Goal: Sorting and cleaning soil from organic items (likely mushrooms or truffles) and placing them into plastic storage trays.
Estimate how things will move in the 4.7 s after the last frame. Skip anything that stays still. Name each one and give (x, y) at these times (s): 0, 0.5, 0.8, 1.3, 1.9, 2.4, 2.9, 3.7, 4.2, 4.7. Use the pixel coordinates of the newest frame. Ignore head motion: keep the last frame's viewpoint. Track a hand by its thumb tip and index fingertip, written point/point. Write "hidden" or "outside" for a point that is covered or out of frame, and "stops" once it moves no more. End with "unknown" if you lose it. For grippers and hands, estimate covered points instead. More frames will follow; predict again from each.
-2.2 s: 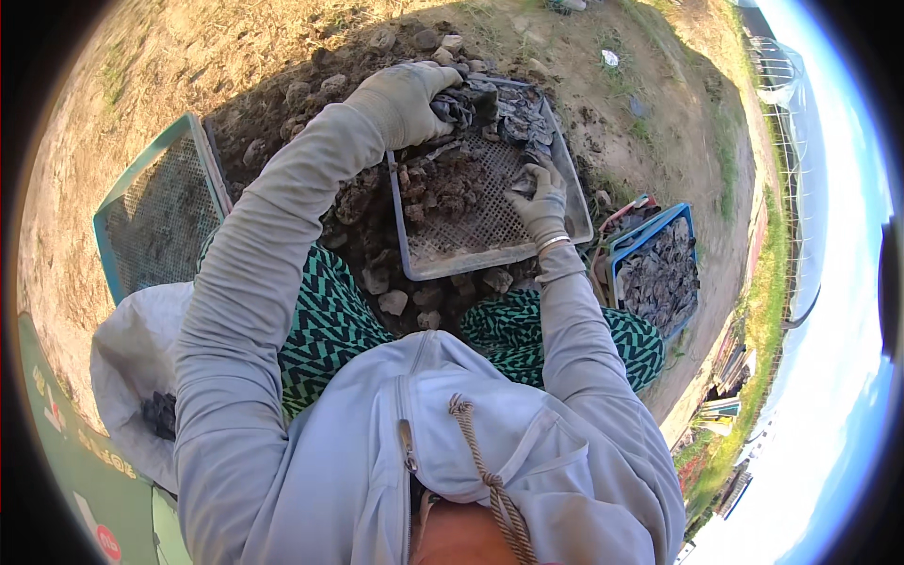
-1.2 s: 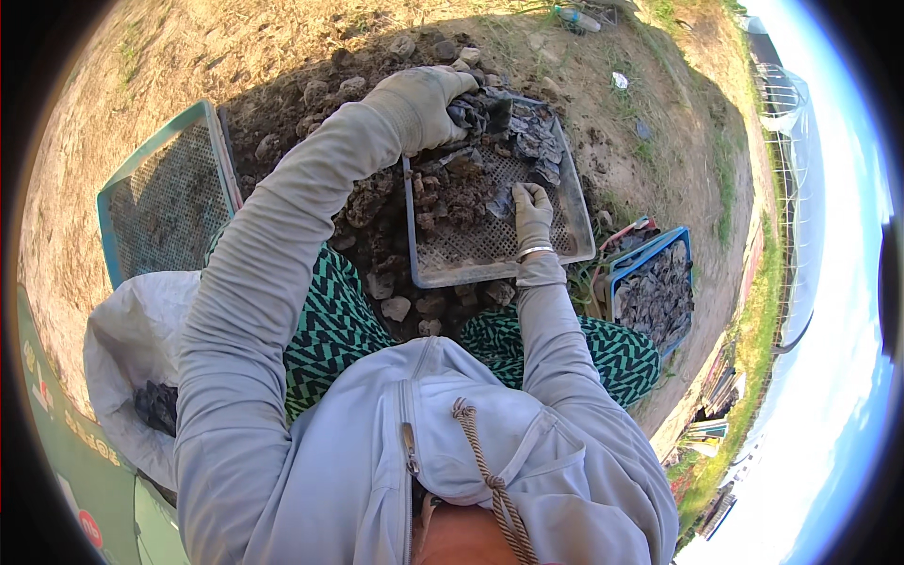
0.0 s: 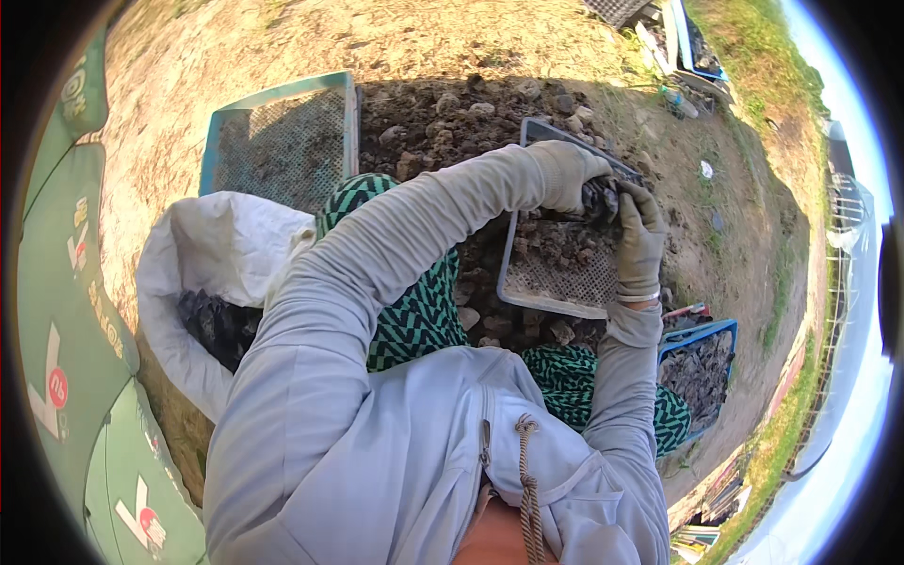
bunch of crumpled black plastic pots: (600, 199) (257, 313) (197, 276) hidden hidden hidden hidden hidden hidden hidden
crumpled black plastic pot: hidden hidden hidden hidden hidden hidden hidden (587, 160) (579, 153) (548, 143)
left hand: (573, 213)/(606, 170) (254, 316)/(257, 287) (206, 281)/(189, 276) (512, 166)/(509, 150) (297, 174)/(293, 163) (590, 209)/(586, 197) (549, 170)/(553, 150) (587, 151)/(569, 127) (576, 147)/(562, 128) (538, 126)/(538, 116)
right hand: (624, 197)/(621, 186) (651, 220)/(646, 213) (666, 228)/(663, 222) (565, 291)/(563, 269) (264, 469)/(259, 449) (287, 476)/(283, 453) (594, 150)/(596, 137) (597, 177)/(590, 167) (577, 173)/(590, 149) (557, 158)/(563, 144)

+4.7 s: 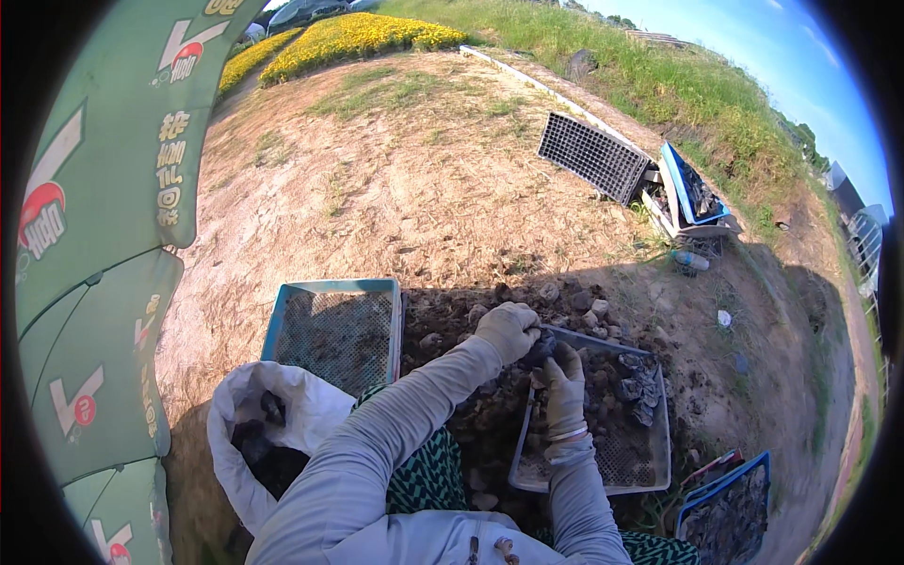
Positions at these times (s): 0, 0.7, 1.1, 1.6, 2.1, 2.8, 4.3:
crumpled black plastic pot: (544, 349) (502, 309) (524, 336) hidden hidden (452, 296) hidden
crumpled black plastic pot: hidden (639, 405) (631, 385) (570, 341) (532, 334) (477, 311) (541, 345)
left hand: (534, 336)/(534, 327) (507, 286)/(498, 284) (541, 312)/(538, 310) (575, 366)/(570, 320) (528, 355)/(524, 319) (457, 273)/(465, 242) (545, 335)/(544, 319)
right hand: (551, 361)/(557, 347) (646, 409)/(652, 406) (622, 390)/(631, 385) (596, 354)/(593, 348) (536, 353)/(539, 329) (492, 302)/(499, 299) (560, 337)/(559, 334)

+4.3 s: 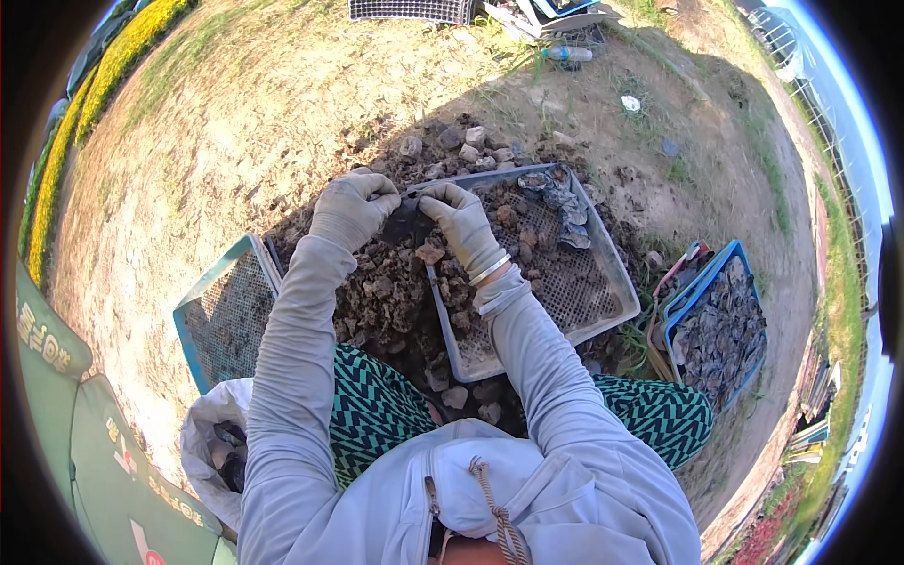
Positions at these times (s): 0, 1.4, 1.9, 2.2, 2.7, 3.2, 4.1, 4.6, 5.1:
crumpled black plastic pot: hidden hidden (348, 234) (392, 246) (416, 223) (439, 251) (343, 210) (291, 180) (376, 237)
crumpled black plastic pot: (407, 220) (398, 220) (404, 196) (407, 213) hidden hidden hidden hidden hidden
crumpled black plastic pot: hidden hidden (570, 235) (570, 235) (584, 217) (521, 201) (376, 222) (309, 217) (382, 223)
left hand: (401, 209)/(394, 191) (385, 212)/(384, 203) (357, 169)/(366, 158) (398, 175)/(406, 164) (421, 215)/(416, 200) (447, 247)/(445, 228) (354, 215)/(346, 193) (298, 180)/(289, 166) (383, 248)/(381, 227)
right hand: (422, 202)/(420, 198) (425, 194)/(422, 189) (421, 189)/(423, 188) (393, 221)/(393, 193) (577, 218)/(587, 213) (546, 215)/(544, 205) (404, 192)/(402, 182) (358, 194)/(363, 188) (416, 204)/(410, 193)

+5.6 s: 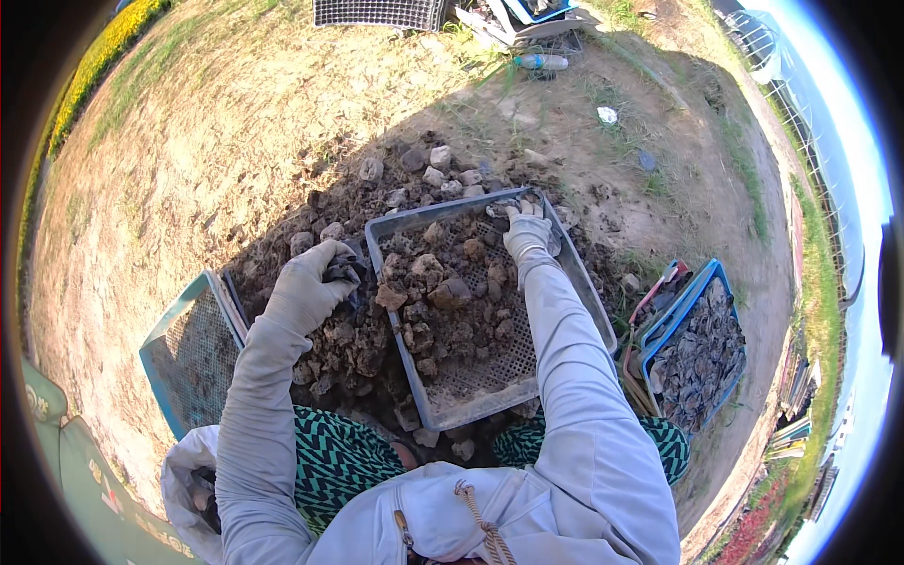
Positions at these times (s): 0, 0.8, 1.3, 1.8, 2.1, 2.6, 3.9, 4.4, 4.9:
crumpled black plastic pot: (346, 275) (338, 260) (317, 253) (303, 241) (341, 279) (350, 269) (340, 262) (325, 256) (308, 248)
crumpled black plastic pot: (531, 213) (514, 292) (479, 273) (364, 199) (351, 270) hidden hidden hidden hidden
crumpled black plastic pot: hidden (540, 242) (540, 242) (540, 242) (540, 242) (531, 231) (483, 281) (411, 252) (326, 236)
left hand: (352, 289)/(349, 258) (346, 271)/(345, 215) (326, 264)/(316, 209) (312, 249)/(304, 213) (344, 284)/(345, 258) (350, 278)/(352, 253) (345, 270)/(342, 245) (328, 275)/(325, 246) (317, 259)/(311, 233)
right hand: (508, 234)/(512, 212) (521, 290)/(528, 272) (485, 253)/(489, 250) (384, 175)/(387, 169) (369, 241)/(368, 227) (535, 263)/(543, 233) (483, 276)/(494, 267) (426, 211)/(427, 210) (369, 184)/(371, 181)

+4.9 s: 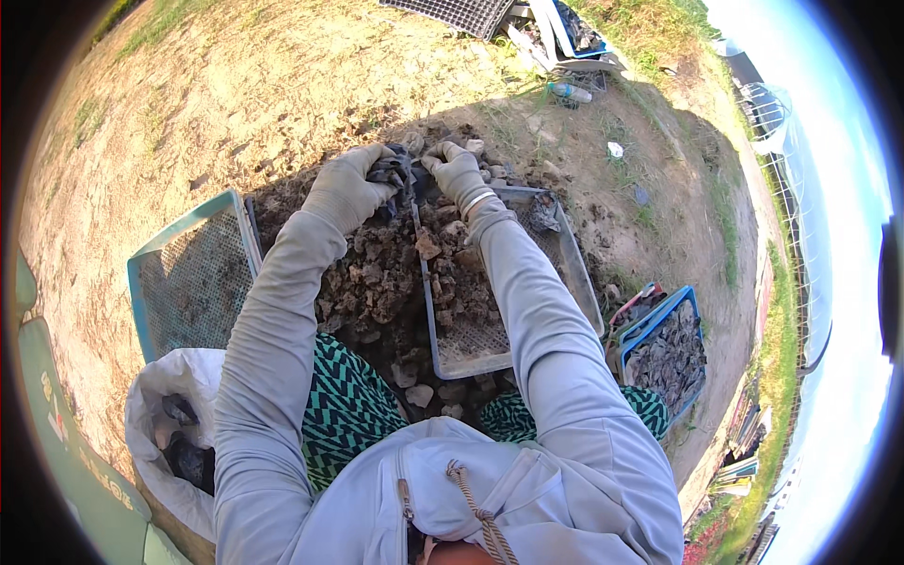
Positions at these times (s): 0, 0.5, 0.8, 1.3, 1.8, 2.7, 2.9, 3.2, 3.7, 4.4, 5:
crumpled black plastic pot: (387, 177) (385, 182) (416, 223) (424, 210) (432, 209) (414, 207) (414, 205) (423, 203) (416, 195) (436, 227) (434, 225)
crumpled black plastic pot: (412, 169) (472, 136) (466, 194) hidden hidden hidden hidden hidden hidden hidden hidden
crumpled black plastic pot: (544, 219) (544, 219) (544, 219) (540, 224) (528, 264) (521, 280) (524, 282) (521, 281) (523, 217) hidden hidden
left hand: (394, 188)/(393, 165) (379, 191)/(387, 151) (414, 231)/(430, 213) (420, 218)/(432, 196) (428, 215)/(445, 193) (410, 214)/(425, 187) (409, 215)/(424, 188) (420, 213)/(433, 187) (410, 204)/(421, 154) (427, 234)/(442, 213) (426, 239)/(439, 215)
right hand: (431, 149)/(431, 147) (487, 127)/(486, 128) (439, 193)/(434, 186) (537, 241)/(543, 213) (527, 266)/(533, 253) (508, 295)/(521, 262) (508, 286)/(526, 270) (522, 276)/(527, 274) (538, 222)/(536, 220) (493, 205)/(494, 203) (534, 228)/(532, 221)

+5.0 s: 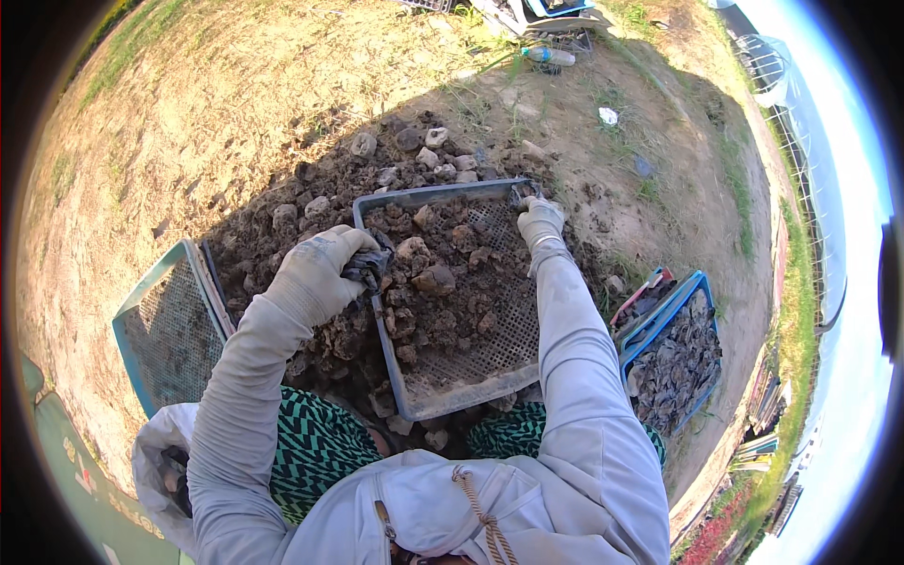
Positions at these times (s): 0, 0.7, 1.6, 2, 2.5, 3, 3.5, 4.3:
crumpled black plastic pot: (367, 266) (347, 259) (301, 280) (317, 286) (357, 292) (371, 305) (141, 465) hidden
crumpled black plastic pot: (524, 195) (519, 217) (510, 272) (505, 299) (536, 261) hidden hidden hidden
gray plastic mesh tray: (466, 292) (466, 292) (466, 292) (466, 292) (466, 292) (466, 292) (479, 264) (491, 140)
left hand: (361, 285)/(372, 253) (341, 274)/(352, 241) (303, 295)/(303, 254) (321, 305)/(321, 263) (354, 305)/(361, 259) (368, 326)/(371, 273) (145, 469)/(124, 443) (273, 472)/(265, 464)
right hand: (523, 220)/(520, 211) (535, 216)/(535, 209) (494, 297)/(512, 272) (505, 287)/(512, 283) (544, 258)/(547, 256) (487, 298)/(496, 272) (563, 331)/(594, 335) (581, 134)/(583, 137)

